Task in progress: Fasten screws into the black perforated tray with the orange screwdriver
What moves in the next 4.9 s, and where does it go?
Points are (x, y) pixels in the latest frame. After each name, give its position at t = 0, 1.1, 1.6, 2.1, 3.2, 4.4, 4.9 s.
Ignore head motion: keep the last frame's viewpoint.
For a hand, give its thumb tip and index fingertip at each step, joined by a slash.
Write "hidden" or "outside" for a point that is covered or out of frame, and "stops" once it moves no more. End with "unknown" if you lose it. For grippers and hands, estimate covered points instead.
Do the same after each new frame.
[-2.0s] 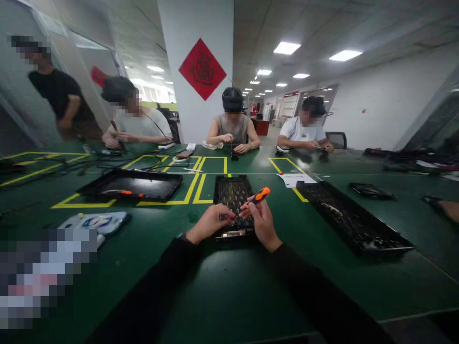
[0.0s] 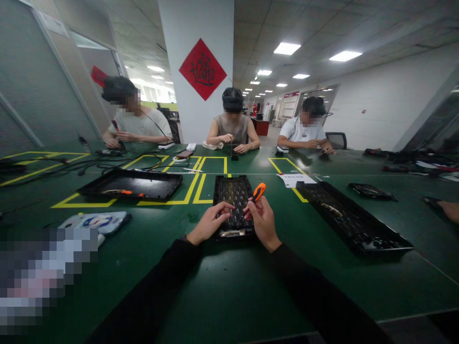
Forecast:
orange and black screwdriver: (255, 198) (249, 198) (247, 198) stops
left hand: (230, 214)/(235, 210) (231, 215)/(233, 214) (231, 213)/(233, 213) (219, 203)/(222, 204) (213, 202)/(212, 201) stops
right hand: (251, 203)/(250, 202) (243, 210)/(241, 198) (244, 207)/(245, 200) (245, 206)/(243, 201) (242, 206)/(240, 199) (244, 204)/(241, 195) (242, 206)/(241, 201)

